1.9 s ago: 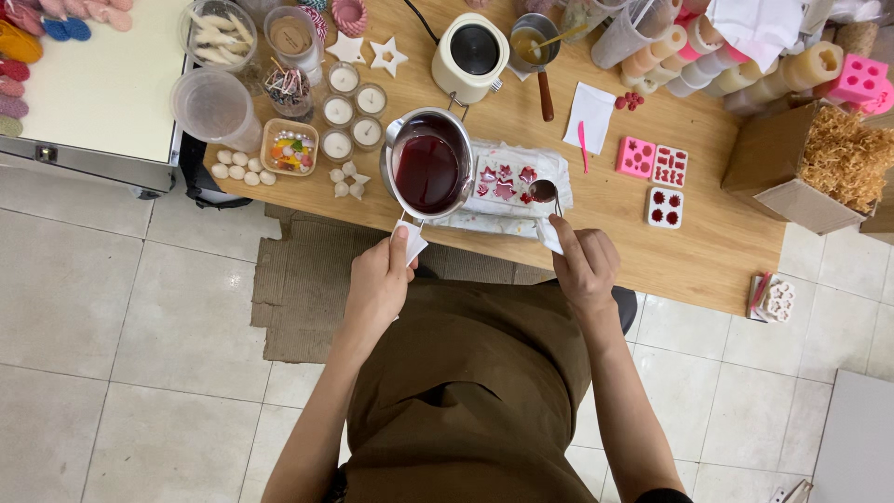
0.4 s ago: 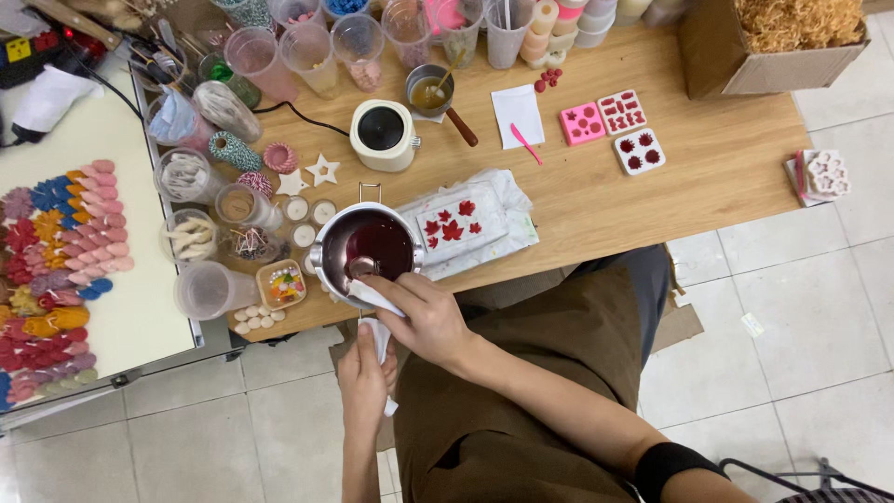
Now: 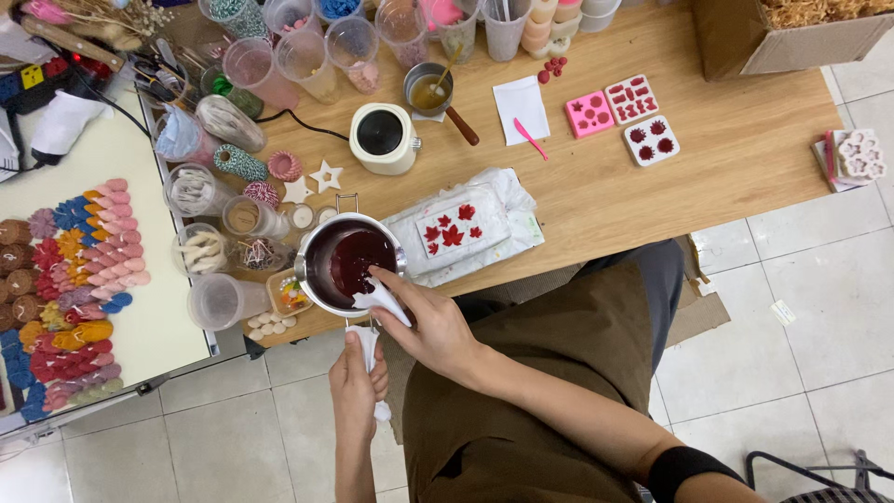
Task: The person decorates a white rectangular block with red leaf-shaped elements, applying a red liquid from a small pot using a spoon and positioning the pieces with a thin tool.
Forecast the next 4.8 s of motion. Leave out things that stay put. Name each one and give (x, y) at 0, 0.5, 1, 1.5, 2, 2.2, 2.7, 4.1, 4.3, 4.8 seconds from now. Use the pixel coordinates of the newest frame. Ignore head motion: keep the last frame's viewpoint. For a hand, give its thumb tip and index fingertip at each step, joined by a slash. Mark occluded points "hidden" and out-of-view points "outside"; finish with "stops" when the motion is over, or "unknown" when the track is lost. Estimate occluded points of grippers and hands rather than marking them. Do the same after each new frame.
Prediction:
steel melting pot: (349, 264) (335, 178) (361, 143) (364, 132) (361, 121) stops
small metal spoon: (366, 284) (336, 206) (359, 159) (359, 149) (357, 139) stops
long folded white tissue: (366, 349) (342, 265) (361, 214) (360, 214) (355, 205) stops
small folded white tissue: (381, 300) (518, 279) (600, 269) (540, 226) (538, 215) stops
thin pink plastic tool: (529, 137) (529, 137) (529, 137) (529, 137) (529, 137) (509, 129) (506, 118) (467, 218) stops
left hand: (348, 333)/(383, 355) (327, 239)/(354, 262) (351, 185)/(370, 207) (355, 178)/(374, 203) (344, 170)/(326, 177) (327, 195)/(299, 188) (398, 294)/(371, 280) (424, 290)/(410, 267) stops
right hand: (375, 312)/(376, 267) (515, 290)/(536, 257) (595, 270)/(601, 263) (538, 235)/(545, 232) (536, 160)/(542, 152) (528, 145)/(535, 136) (524, 137)/(527, 123) (494, 202)/(497, 198) stops

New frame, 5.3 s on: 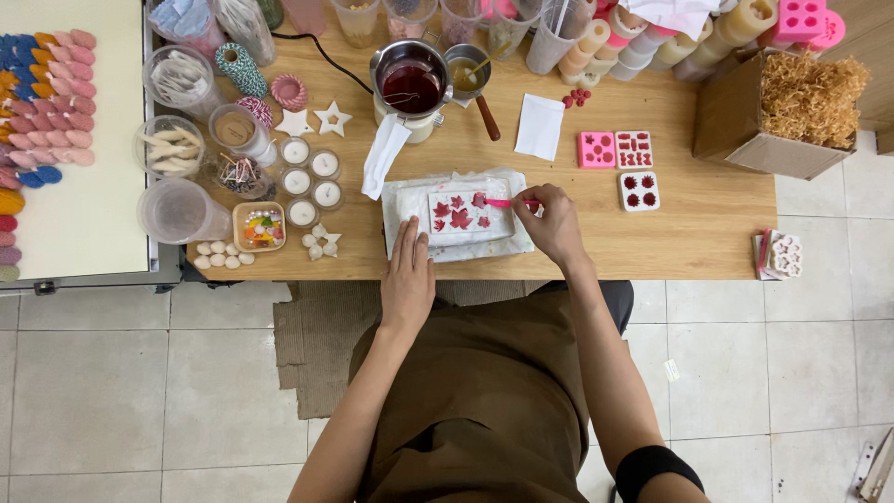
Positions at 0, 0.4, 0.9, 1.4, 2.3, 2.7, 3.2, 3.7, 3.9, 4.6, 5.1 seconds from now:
thin pink plastic tool: (511, 203) (511, 205) (504, 163) (461, 86) (471, 92) (507, 149) (509, 192) (502, 191) stops
right hand: (515, 201)/(523, 201) (517, 203)/(523, 203) (511, 160)/(515, 164) (463, 78)/(472, 97) (474, 83)/(490, 89) (513, 150)/(515, 147) (517, 192)/(517, 187) (511, 188)/(512, 183) (511, 188)/(512, 182) stops

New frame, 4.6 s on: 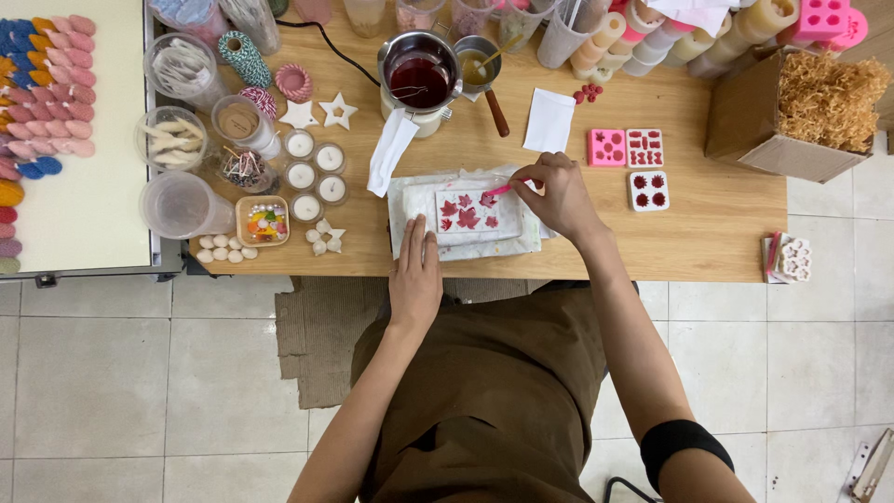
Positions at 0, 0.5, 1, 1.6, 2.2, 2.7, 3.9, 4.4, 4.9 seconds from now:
thin pink plastic tool: (508, 187) (508, 192) (497, 122) (465, 82) (472, 77) (469, 91) (485, 81) (514, 184) (511, 193)
right hand: (515, 184)/(517, 178) (518, 189)/(519, 183) (505, 121)/(504, 121) (475, 86)/(467, 75) (481, 83)/(478, 75) (480, 85)/(481, 93) (497, 85)/(498, 75) (524, 187)/(521, 179) (520, 196)/(515, 187)

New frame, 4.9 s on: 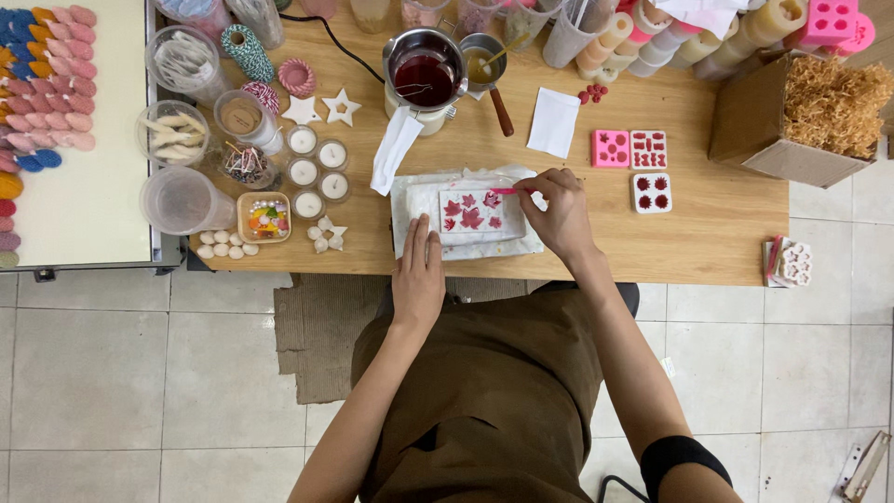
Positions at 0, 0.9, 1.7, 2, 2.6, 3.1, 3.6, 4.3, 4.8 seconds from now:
thin pink plastic tool: (514, 191) (516, 196) (519, 134) (529, 199) (486, 214) (461, 209) (460, 210) (460, 209) (461, 216)
right hand: (523, 195)/(518, 186) (526, 196)/(523, 191) (531, 137)/(526, 131) (536, 198)/(536, 194) (490, 215)/(491, 211) (474, 208)/(470, 204) (474, 210)/(469, 205) (474, 209)/(470, 204) (475, 218)/(471, 213)

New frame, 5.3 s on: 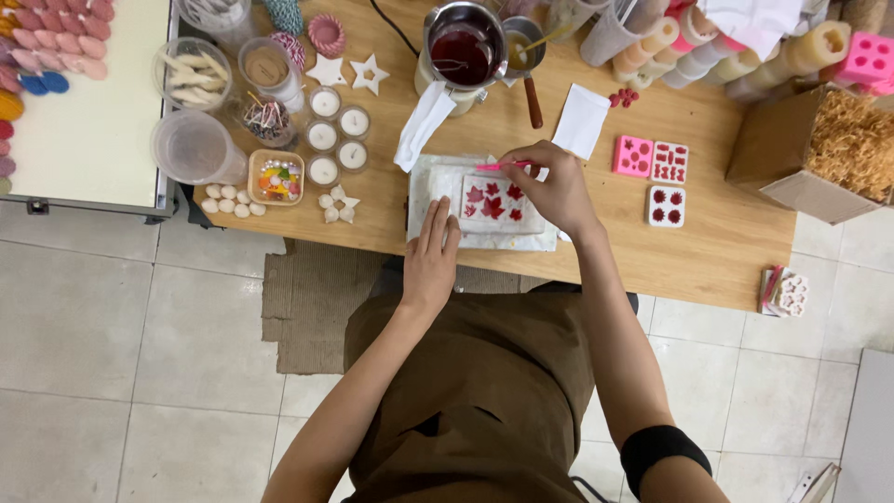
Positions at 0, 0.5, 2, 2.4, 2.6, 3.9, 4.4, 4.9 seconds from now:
thin pink plastic tool: (500, 166) (504, 64) (489, 191) (501, 196) (534, 197) (542, 228) (541, 233) (541, 148)
right hand: (508, 168)/(506, 160) (515, 69)/(515, 59) (498, 196)/(494, 189) (508, 202)/(508, 194) (539, 201)/(541, 197) (546, 230)/(547, 227) (546, 233)/(548, 231) (545, 145)/(542, 142)

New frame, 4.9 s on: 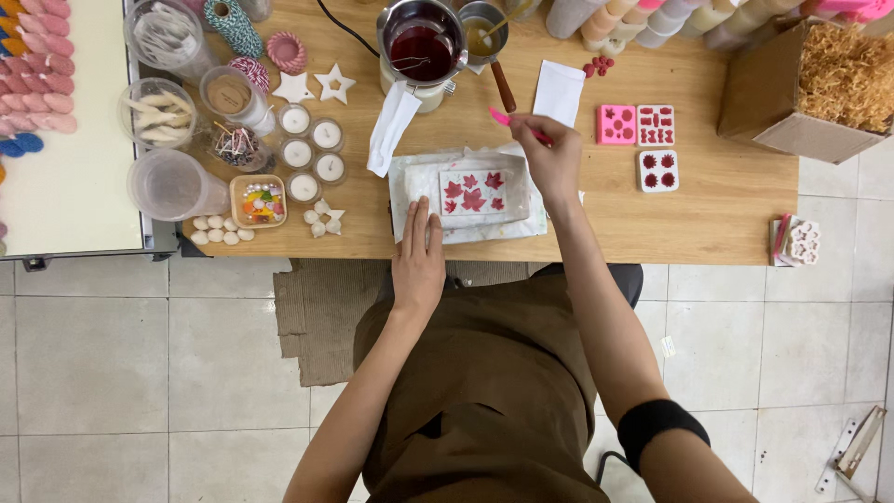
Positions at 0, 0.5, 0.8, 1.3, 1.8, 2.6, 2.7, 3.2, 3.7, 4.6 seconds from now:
thin pink plastic tool: (513, 124) (467, 67) (471, 67) (524, 151) (523, 221) (517, 222) stops
right hand: (515, 121)/(513, 119) (475, 74)/(473, 63) (481, 75)/(477, 66) (530, 152)/(532, 150) (528, 220)/(529, 220) (522, 222)/(524, 223) stops

